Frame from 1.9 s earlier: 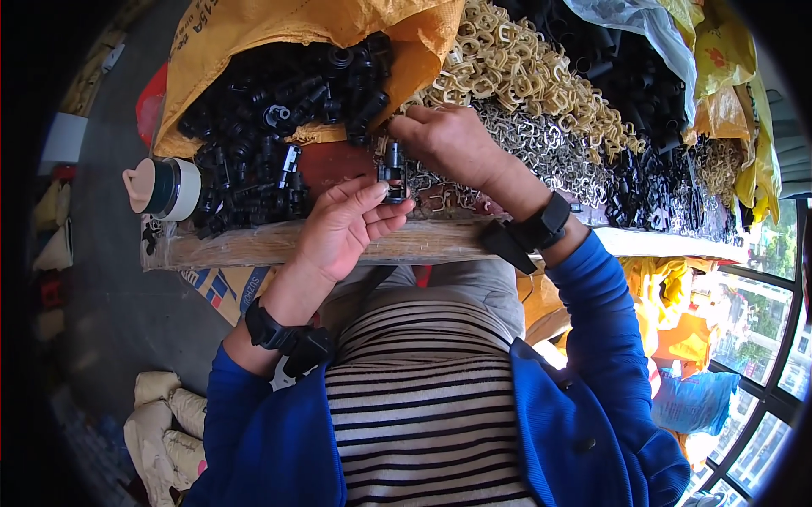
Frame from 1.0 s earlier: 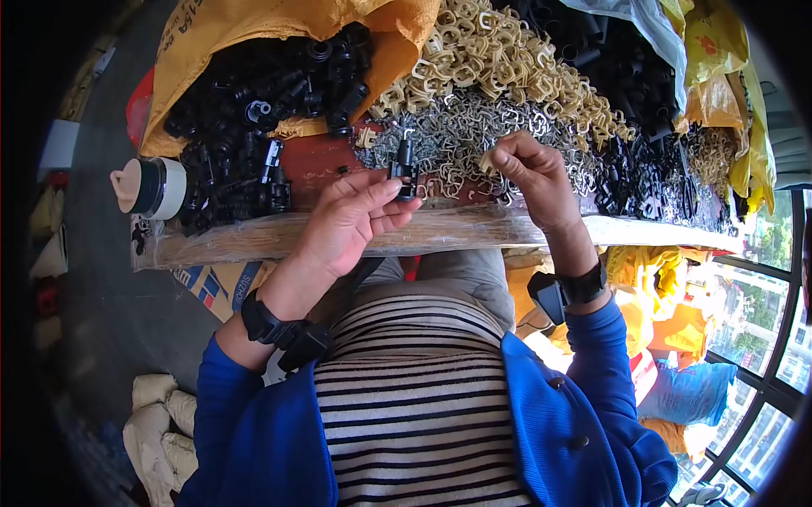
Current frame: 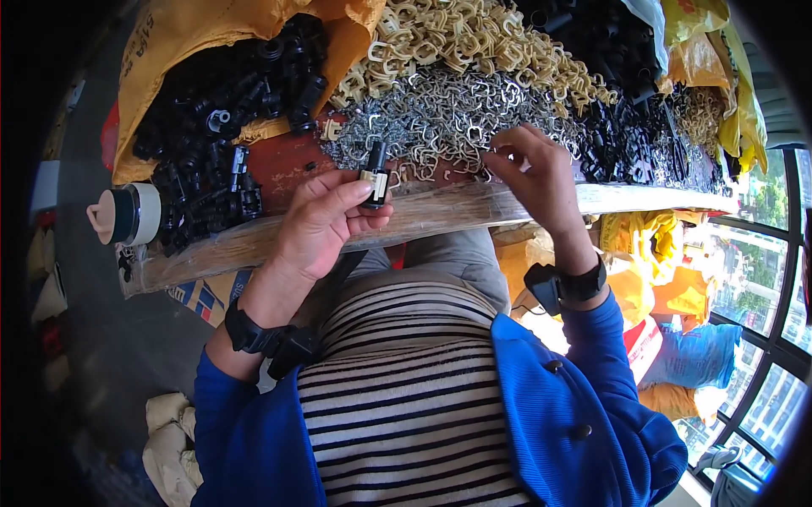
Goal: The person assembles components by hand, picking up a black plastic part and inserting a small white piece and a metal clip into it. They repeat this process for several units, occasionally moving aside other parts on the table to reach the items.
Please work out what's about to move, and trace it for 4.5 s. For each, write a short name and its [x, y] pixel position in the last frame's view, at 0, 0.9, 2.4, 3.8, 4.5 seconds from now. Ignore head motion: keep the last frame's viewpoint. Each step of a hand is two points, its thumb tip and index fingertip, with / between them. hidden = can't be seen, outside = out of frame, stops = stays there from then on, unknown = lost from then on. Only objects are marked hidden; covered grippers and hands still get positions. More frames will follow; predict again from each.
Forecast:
black plastic valve core: [374, 174] [395, 180] [400, 162] [396, 163] [391, 241]
cream plastic clip: [374, 186] [396, 194] [393, 171] [385, 172] [390, 234]
black cylindrical housing with lever: hidden hidden hidden [585, 113] [432, 237]
left hand: [366, 185]/[383, 180] [378, 193]/[396, 184] [390, 168]/[404, 166] [374, 167]/[387, 150] [395, 243]/[401, 223]
right hand: [492, 162]/[501, 150] [419, 191]/[418, 163] [562, 36]/[570, 34] [611, 97]/[573, 82] [419, 265]/[412, 218]

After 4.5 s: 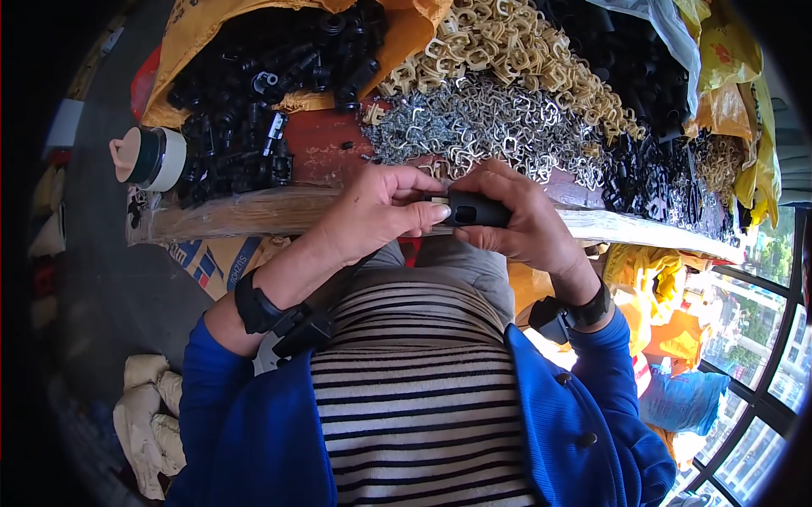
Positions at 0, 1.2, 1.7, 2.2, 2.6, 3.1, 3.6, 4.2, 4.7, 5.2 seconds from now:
black cylindrical housing with lever: [480, 210] [623, 244] hidden hidden hidden hidden hidden hidden hidden hidden
black plastic valve core: [274, 133] hidden hidden [280, 117] [286, 105] [422, 126] [442, 152] [449, 174] [442, 180] [446, 194]
left hand: [444, 209]/[450, 194] [369, 124]/[361, 92] [328, 123]/[326, 100] [298, 116]/[293, 93] [287, 108]/[287, 87] [391, 104]/[398, 103] [421, 142]/[438, 140] [429, 183]/[444, 179] [417, 171]/[439, 174] [427, 173]/[445, 176]
right hand: [462, 236]/[463, 190] [637, 254]/[623, 222] [624, 270]/[631, 266] [535, 176]/[536, 173] [531, 178]/[533, 173] [438, 185]/[441, 174] [462, 159]/[463, 150] [450, 191]/[454, 185] [461, 196]/[453, 175] [457, 219]/[440, 185]

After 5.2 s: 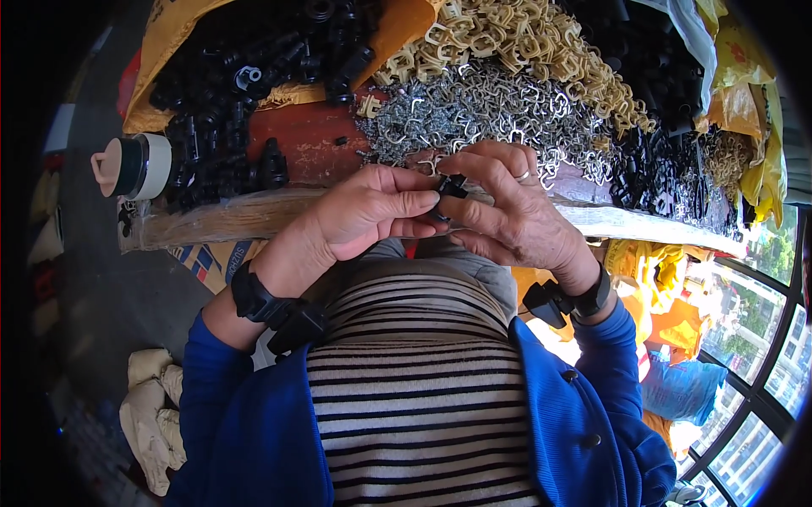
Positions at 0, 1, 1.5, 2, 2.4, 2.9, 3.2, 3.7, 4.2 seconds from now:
black plastic valve core: [448, 196] [435, 199] [437, 199] [431, 197] [432, 179] [426, 131] [424, 129] [448, 138] [440, 132]
small metal clip: hidden hidden hidden hidden hidden hidden [507, 127] [469, 156] [460, 155]
left hand: [428, 190]/[448, 190] [414, 191]/[437, 191] [417, 191]/[437, 193] [413, 190]/[434, 195] [406, 181]/[432, 185] [404, 136]/[423, 137] [403, 134]/[419, 136] [414, 143]/[442, 140] [406, 136]/[439, 137]
right hand: [462, 241]/[444, 206] [455, 250]/[438, 214] [459, 253]/[443, 213] [454, 246]/[439, 206] [477, 164]/[480, 141] [499, 140]/[499, 130] [520, 120]/[509, 122] [485, 153]/[468, 170] [474, 160]/[462, 174]

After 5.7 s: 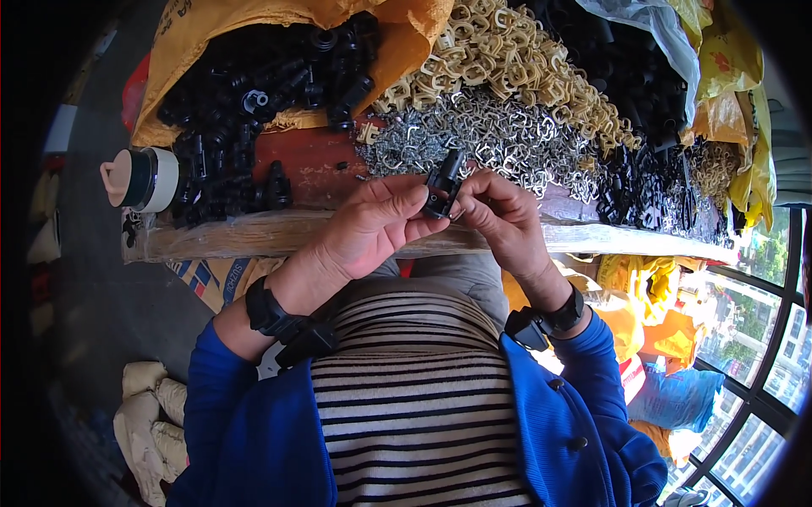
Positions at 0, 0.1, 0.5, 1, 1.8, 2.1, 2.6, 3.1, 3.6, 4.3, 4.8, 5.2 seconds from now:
black plastic valve core: [444, 184] [443, 185] [446, 188] [444, 191] [313, 151] [379, 168] [448, 181] [428, 166] [464, 167] [430, 185] [433, 186] [448, 205]
cream plastic clip: [367, 133] [367, 133] [367, 133] [367, 133] [427, 140] [454, 144] [444, 191] [410, 176] [437, 178] [428, 194] stops
small black plastic piece: hidden hidden hidden hidden hidden hidden hidden hidden hidden [537, 161] [447, 197] [449, 212]
left hand: [410, 186]/[439, 183] [411, 188]/[440, 185] [420, 194]/[441, 185] [428, 201]/[443, 191] [299, 169]/[311, 162] [363, 182]/[377, 172] [421, 187]/[438, 181] [420, 172]/[435, 173] [454, 175]/[464, 174] [418, 193]/[430, 191] [422, 202]/[432, 193] [434, 205]/[449, 205]
right hand: [466, 198]/[463, 201] [462, 203]/[461, 204] [467, 200]/[474, 200] [457, 211]/[464, 206] [368, 149]/[368, 137] [446, 144]/[435, 156] [462, 191]/[461, 184] [587, 171]/[594, 161] [623, 176]/[628, 170] [544, 165]/[534, 153] [461, 205]/[451, 176] [444, 226]/[451, 193]

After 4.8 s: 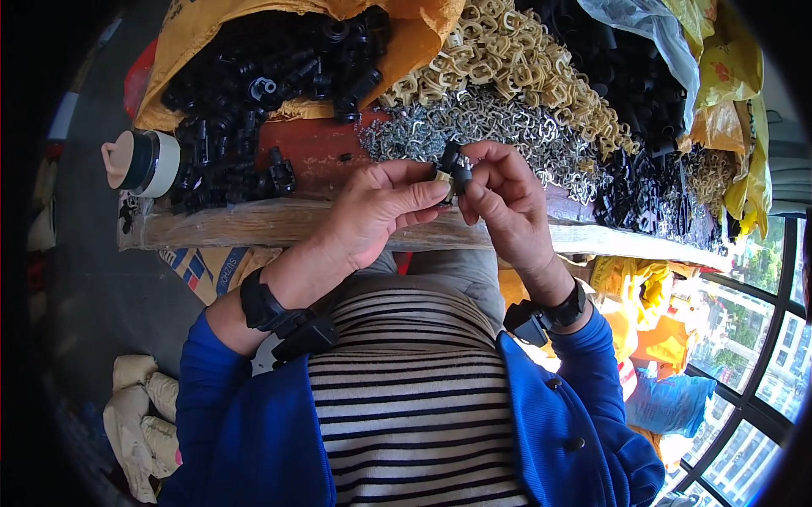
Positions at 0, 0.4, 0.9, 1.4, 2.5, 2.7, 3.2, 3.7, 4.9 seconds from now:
black plastic valve core: [448, 169] [462, 188] [460, 172] [475, 129] [466, 184] [459, 204] [455, 211] [454, 206] [448, 188]
cream plastic clip: [443, 181] [447, 178] [451, 173] [470, 127] [453, 180] [454, 196] [458, 210] [457, 203] hidden
small black plastic piece: [462, 179] [463, 195] hidden hidden hidden hidden hidden hidden hidden
black cylindrical housing with lever: hidden hidden hidden hidden [529, 193] [518, 215] [502, 222] [500, 220] [481, 199]
left hand: [437, 182]/[445, 177] [448, 186]/[461, 189] [452, 175]/[461, 180] [470, 132]/[473, 125] [454, 188]/[461, 172] [454, 205]/[463, 189] [462, 220]/[465, 203] [464, 214]/[467, 202] [452, 184]/[453, 176]
right hand: [476, 186]/[466, 159] [456, 209]/[464, 176] [537, 132]/[548, 110] [592, 51]/[599, 46] [551, 160]/[506, 139] [523, 177]/[491, 160] [496, 177]/[468, 159] [499, 171]/[471, 157] [488, 149]/[464, 145]

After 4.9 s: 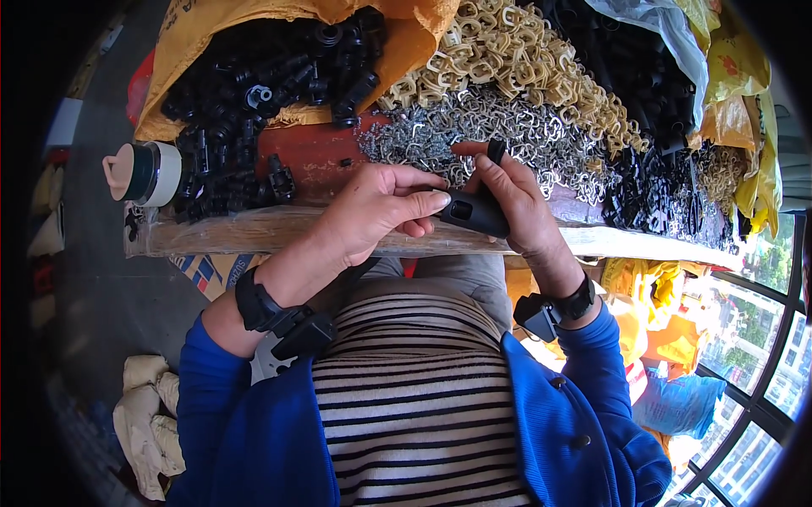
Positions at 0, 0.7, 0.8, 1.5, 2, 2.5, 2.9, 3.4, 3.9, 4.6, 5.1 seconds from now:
black cylindrical housing with lever: [475, 213] [497, 237] [498, 238] [586, 264] hidden hidden hidden hidden hidden hidden hidden
black plastic valve core: [279, 177] [279, 177] [279, 177] [286, 174] [292, 172] [284, 163] [306, 155] [350, 157] [351, 154] [408, 180] [408, 187]
left hand: [443, 199]/[446, 189] [484, 212]/[483, 181] [481, 210]/[481, 182] [409, 176]/[420, 129] [287, 188]/[307, 164] [265, 186]/[299, 147] [295, 165]/[296, 134] [330, 150]/[342, 149] [337, 151]/[363, 157] [415, 215]/[415, 197] [415, 200]/[415, 194]
right hand: [481, 160]/[458, 155] [518, 298]/[459, 191] [524, 293]/[461, 191] [620, 267]/[571, 237] [586, 335]/[590, 325] [460, 200]/[460, 194] [441, 182]/[444, 180] [466, 170]/[468, 164] [446, 174]/[446, 169] [443, 197]/[435, 196] [439, 195]/[428, 198]

